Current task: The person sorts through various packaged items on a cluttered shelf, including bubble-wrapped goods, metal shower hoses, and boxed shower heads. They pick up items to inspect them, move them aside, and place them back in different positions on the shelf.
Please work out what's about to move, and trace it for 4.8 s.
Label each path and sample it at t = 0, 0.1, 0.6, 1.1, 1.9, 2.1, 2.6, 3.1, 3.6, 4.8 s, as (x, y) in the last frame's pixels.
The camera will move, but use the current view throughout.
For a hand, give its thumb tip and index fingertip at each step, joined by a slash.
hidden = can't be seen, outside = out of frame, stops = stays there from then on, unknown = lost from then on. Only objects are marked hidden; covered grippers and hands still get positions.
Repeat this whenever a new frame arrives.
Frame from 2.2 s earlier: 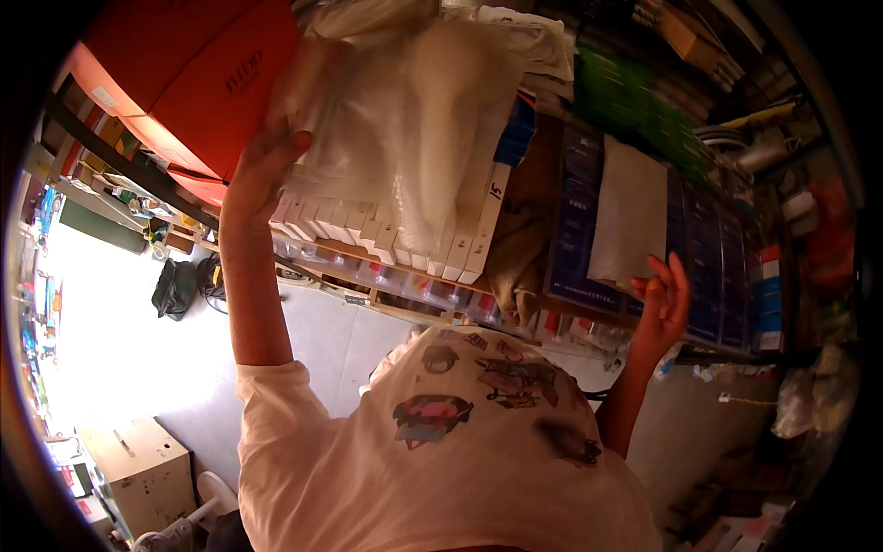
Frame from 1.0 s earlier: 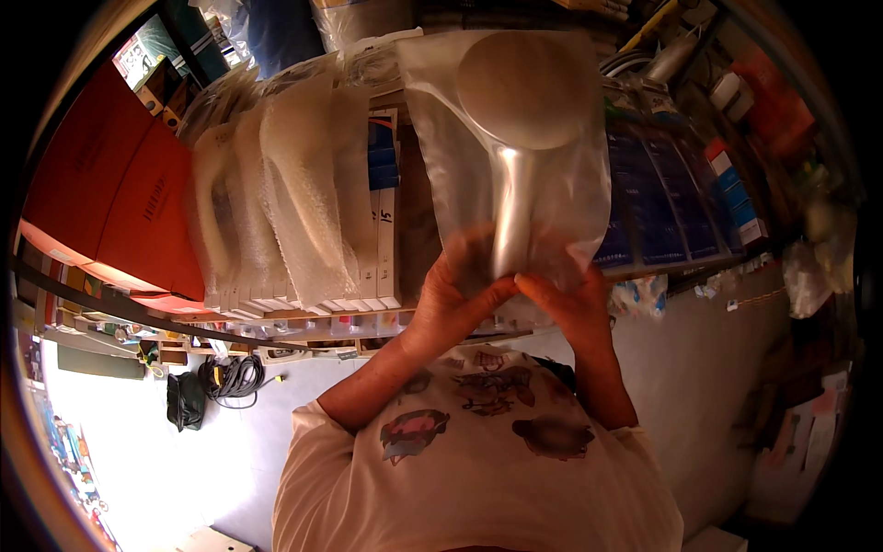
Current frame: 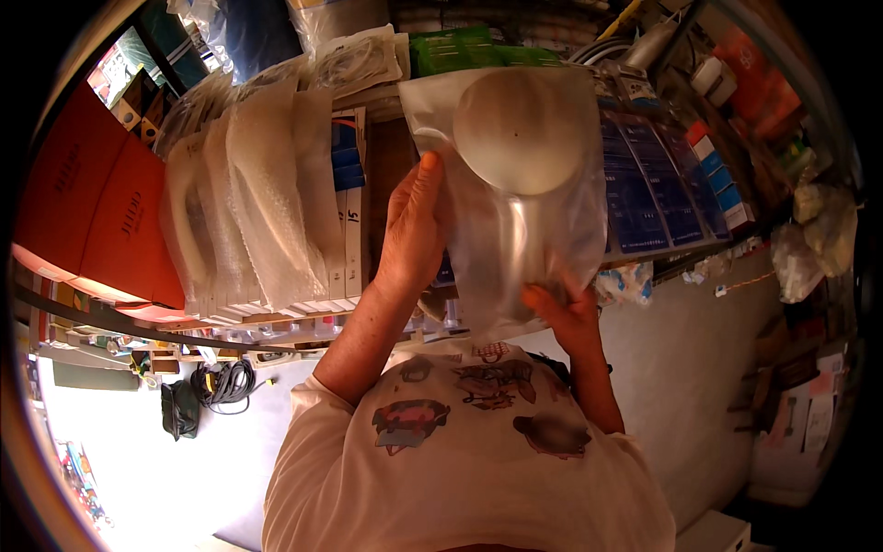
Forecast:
silver shower head in frosted plastic bag: (517, 186) (515, 191) (485, 195) (475, 192) (470, 203) (502, 221) (523, 230) (527, 235) (588, 154) (573, 181)
left hand: (425, 150)/(465, 149) (432, 158)/(465, 161) (425, 145)/(446, 141) (412, 158)/(422, 144) (424, 180)/(421, 154) (469, 197)/(459, 167) (463, 179)/(467, 169) (446, 176)/(451, 164) (483, 83)/(468, 49) (352, 191)/(327, 149)
right hand: (527, 294)/(529, 272) (527, 297)/(528, 275) (513, 319)/(525, 269) (534, 288)/(555, 247) (567, 318)/(575, 253) (570, 320)/(587, 246) (564, 324)/(572, 284) (585, 326)/(592, 291) (619, 221)/(626, 202) (606, 212)/(632, 184)

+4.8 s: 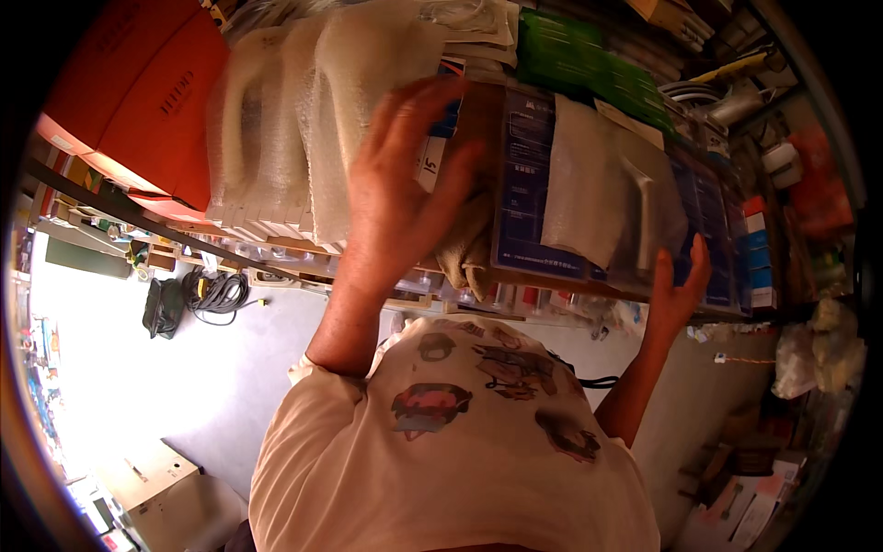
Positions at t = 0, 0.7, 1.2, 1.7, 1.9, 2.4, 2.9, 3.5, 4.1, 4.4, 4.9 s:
bubble-wrapped shower head: (352, 103) (339, 108) (553, 145) (602, 200) (579, 204) (570, 184) (574, 187) (581, 199) (570, 185) (587, 198) (620, 234)
left hand: (465, 143)/(456, 88) (354, 128)/(317, 101) (515, 207)/(509, 147) (560, 207)/(532, 135) (576, 201)/(565, 164) (556, 158)/(558, 138) (558, 159)/(560, 136) (586, 186)/(582, 161) (577, 170)/(573, 152) (600, 209)/(589, 170) (619, 284)/(614, 223)
right hand: (667, 251)/(698, 235) (628, 250)/(652, 221) (558, 232)/(566, 183) (580, 242)/(585, 219) (559, 267)/(573, 233) (616, 248)/(615, 239) (611, 268)/(621, 243) (600, 280)/(603, 265) (558, 292)/(564, 277) (626, 276)/(638, 236) (696, 206)/(688, 201)

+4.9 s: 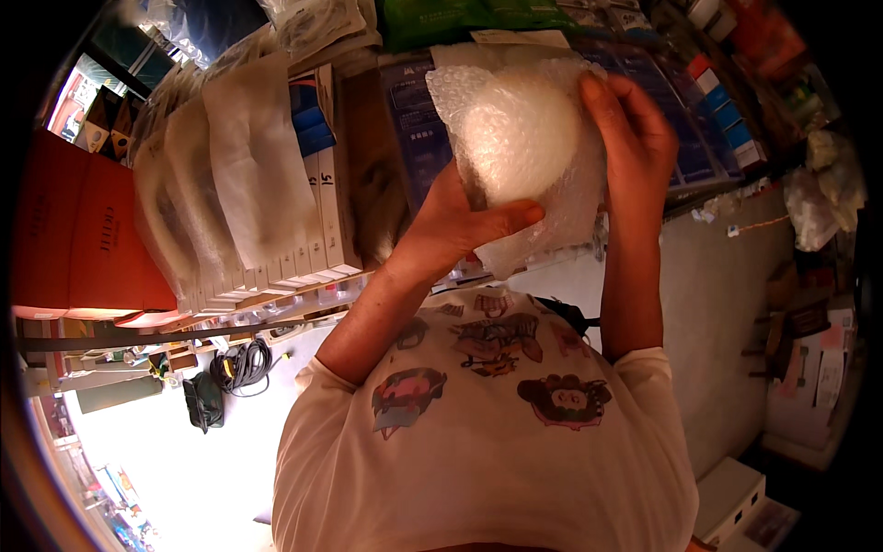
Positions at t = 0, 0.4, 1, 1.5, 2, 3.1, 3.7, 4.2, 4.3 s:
bubble-wrapped shower head: (521, 155) (512, 145) (473, 125) (461, 130) (490, 139) (656, 92) (629, 86) (633, 95) (633, 95)
left hand: (543, 209)/(520, 145) (508, 150)/(504, 121) (433, 88)/(463, 73) (399, 84)/(432, 70) (429, 100)/(458, 86) (460, 145)/(486, 131) (447, 166)/(464, 147) (288, 200)/(276, 175) (261, 206)/(244, 187)
right hand: (592, 83)/(584, 83) (608, 84)/(580, 65) (526, 221)/(527, 206) (536, 231)/(535, 222) (571, 232)/(598, 144) (677, 124)/(666, 124) (642, 117)/(646, 119) (683, 151)/(699, 132) (681, 154)/(699, 134)

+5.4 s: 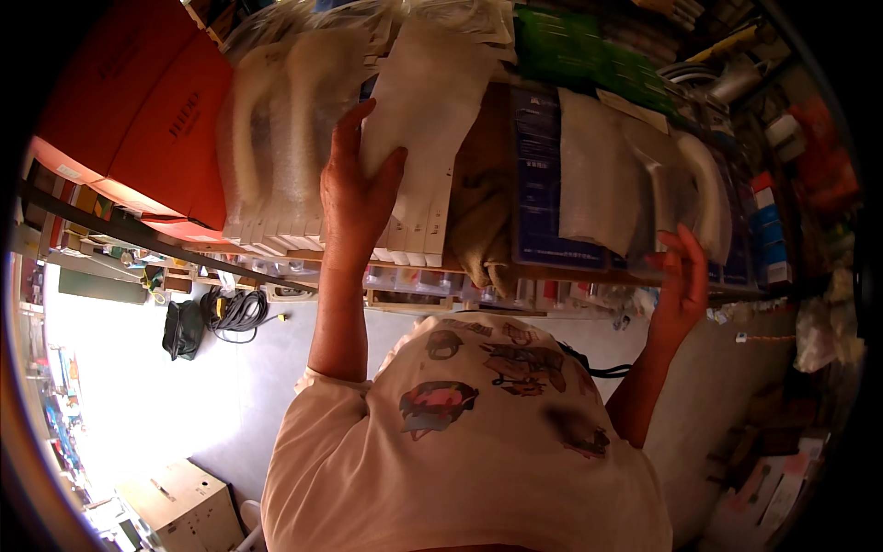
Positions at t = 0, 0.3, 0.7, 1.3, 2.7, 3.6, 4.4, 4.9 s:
shower head in opaque white sleeve: (418, 127) (562, 153) (621, 197) (598, 196) (737, 210) (728, 214) stops
bubble-wrapped shower head: (310, 124) (310, 124) (310, 124) (310, 124) (310, 124) (310, 124) (324, 122) (538, 162)
left hand: (398, 154)/(371, 103) (520, 197)/(481, 123) (577, 248)/(565, 172) (587, 197)/(585, 183) (586, 214)/(597, 199) (504, 195)/(511, 168) (332, 146)/(307, 126) (509, 205)/(491, 156)
right hand: (668, 253)/(677, 227) (579, 238)/(579, 197) (596, 222)/(595, 203) (589, 277)/(597, 235) (744, 238)/(738, 232) (750, 275)/(764, 266) (718, 274)/(733, 254) (587, 229)/(586, 190)

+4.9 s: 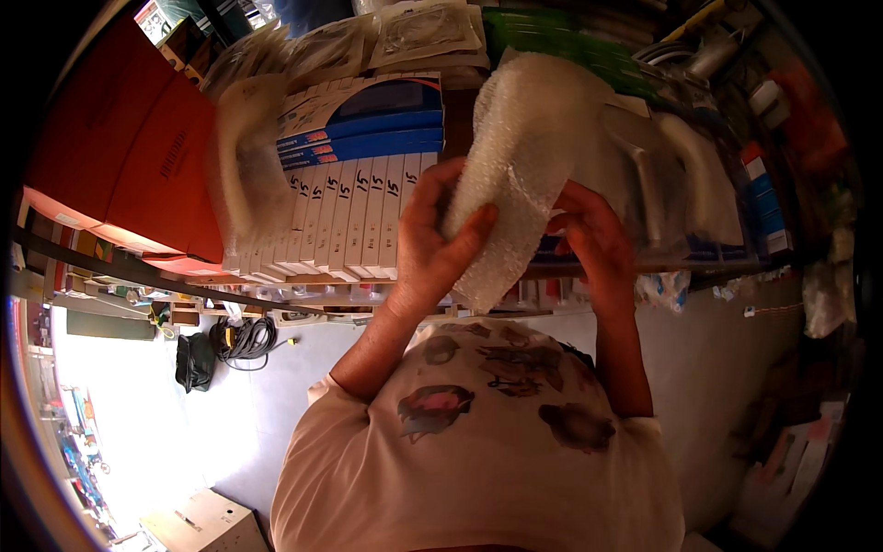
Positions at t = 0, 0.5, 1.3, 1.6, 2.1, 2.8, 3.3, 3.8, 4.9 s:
bubble-wrapped shower head: (513, 166) (599, 195) (569, 199) (626, 208) (758, 192) (739, 187) stops
bubble-wrapped shower head: (241, 155) (241, 155) (241, 155) (241, 155) (241, 155) (241, 155) (241, 155) (240, 157) (537, 182)
left hand: (490, 212)/(467, 166) (547, 236)/(526, 179) (512, 152)/(522, 137) (569, 178)/(570, 160) (531, 211)/(538, 189) (493, 211)/(500, 188) (361, 196)/(355, 177) (255, 192)/(213, 189) (507, 238)/(489, 202)
right hand: (571, 225)/(567, 187) (576, 238)/(582, 210) (587, 287)/(598, 237) (654, 280)/(655, 245) (768, 223)/(762, 218) (741, 216)/(749, 215) (757, 249)/(768, 243) (740, 264)/(752, 252) (578, 230)/(569, 190)

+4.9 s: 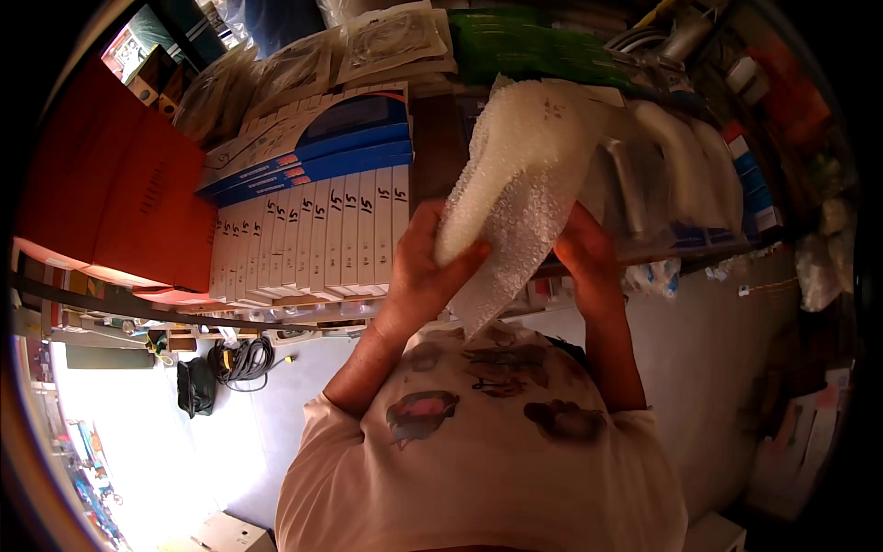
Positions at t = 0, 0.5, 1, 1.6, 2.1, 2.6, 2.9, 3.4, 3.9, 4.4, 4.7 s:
bubble-wrapped shower head: (510, 186) (575, 200) (551, 203) (551, 189) (579, 194) (766, 167) (753, 174) (740, 169) stops
left hand: (483, 246)/(463, 212) (547, 267)/(535, 213) (553, 230)/(548, 201) (541, 203)/(544, 179) (556, 195)/(552, 166) (531, 190)/(524, 175) (536, 195)/(529, 180) (543, 199)/(539, 181) (547, 213)/(552, 193) (413, 227)/(418, 202) (343, 237)/(346, 210)
right hand: (554, 234)/(543, 192) (556, 240)/(566, 211) (560, 274)/(568, 222) (570, 293)/(581, 238) (617, 279)/(606, 240) (772, 204)/(766, 193) (761, 190)/(755, 187) (744, 193)/(752, 192) (767, 214)/(778, 207) (716, 222)/(729, 196) (560, 228)/(565, 189)

